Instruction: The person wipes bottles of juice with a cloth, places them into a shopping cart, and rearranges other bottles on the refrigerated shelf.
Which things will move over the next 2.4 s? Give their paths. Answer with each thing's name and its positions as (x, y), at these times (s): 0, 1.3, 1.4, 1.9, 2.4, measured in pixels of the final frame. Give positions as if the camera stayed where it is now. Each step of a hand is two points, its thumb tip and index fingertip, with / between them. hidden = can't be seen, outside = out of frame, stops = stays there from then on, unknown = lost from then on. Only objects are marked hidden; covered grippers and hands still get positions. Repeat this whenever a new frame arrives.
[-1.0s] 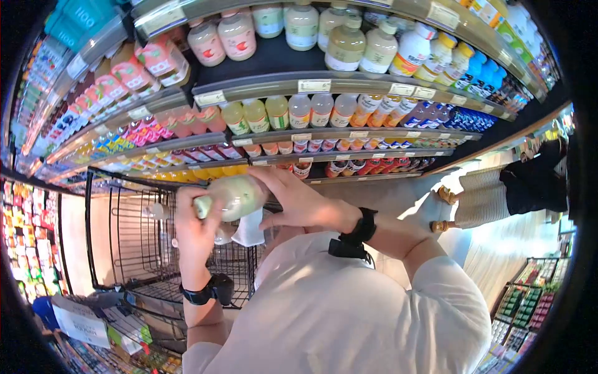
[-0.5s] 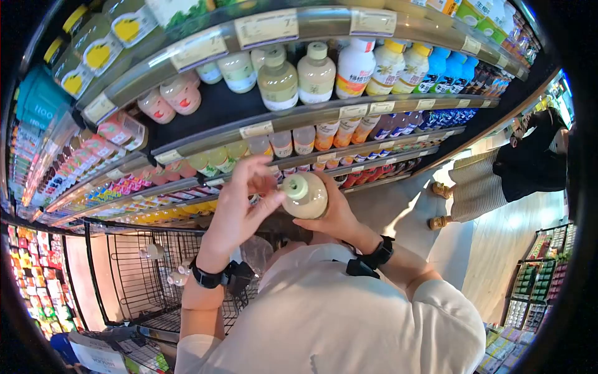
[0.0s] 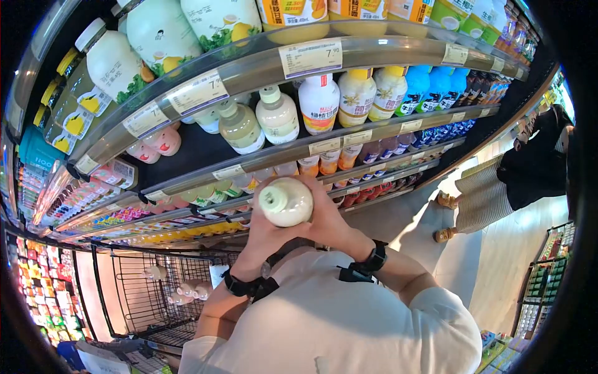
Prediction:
pale green juice bottle: (286, 202) (202, 138) stops
olive green juice bottle: (240, 127) (229, 130) (227, 133) (290, 191) (320, 196)
left hand: (310, 230)/(283, 183) (219, 155)/(192, 128) (221, 157)/(192, 127) (246, 148)/(224, 122) (263, 102)/(254, 93)
right hand: (285, 227)/(296, 175) (218, 131)/(220, 106) (219, 140)/(216, 112) (284, 207)/(282, 174) (314, 212)/(320, 179)

